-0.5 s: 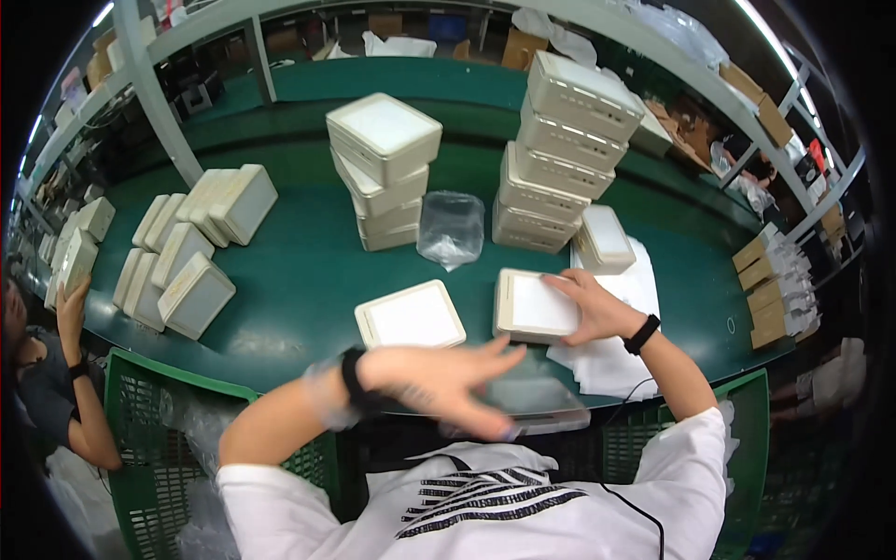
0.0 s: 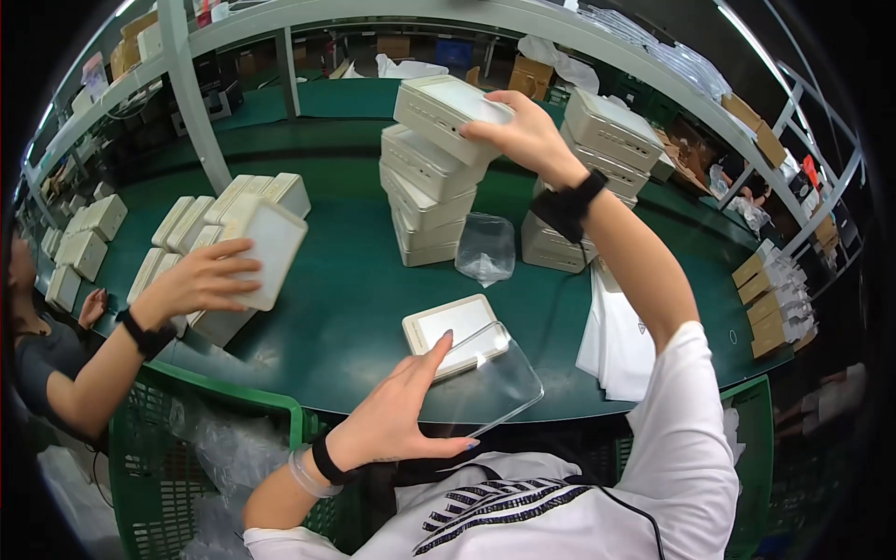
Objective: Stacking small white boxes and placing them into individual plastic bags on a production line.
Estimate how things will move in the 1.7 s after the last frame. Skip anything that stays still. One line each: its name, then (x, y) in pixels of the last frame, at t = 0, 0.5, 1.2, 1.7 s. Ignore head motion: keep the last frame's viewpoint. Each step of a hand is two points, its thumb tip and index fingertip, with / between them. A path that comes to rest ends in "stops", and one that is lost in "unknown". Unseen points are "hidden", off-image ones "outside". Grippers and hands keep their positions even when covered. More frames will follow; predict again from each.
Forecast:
clear rectangular plastic cover: (473, 384) (455, 337) (467, 312) (458, 337)
left hand: (465, 448)/(449, 334) (440, 394)/(414, 291) (446, 345)/(441, 328) (414, 397)/(384, 338)
right hand: (472, 135)/(495, 100) (612, 341)/(592, 269) (488, 373)/(526, 276) (501, 360)/(469, 294)

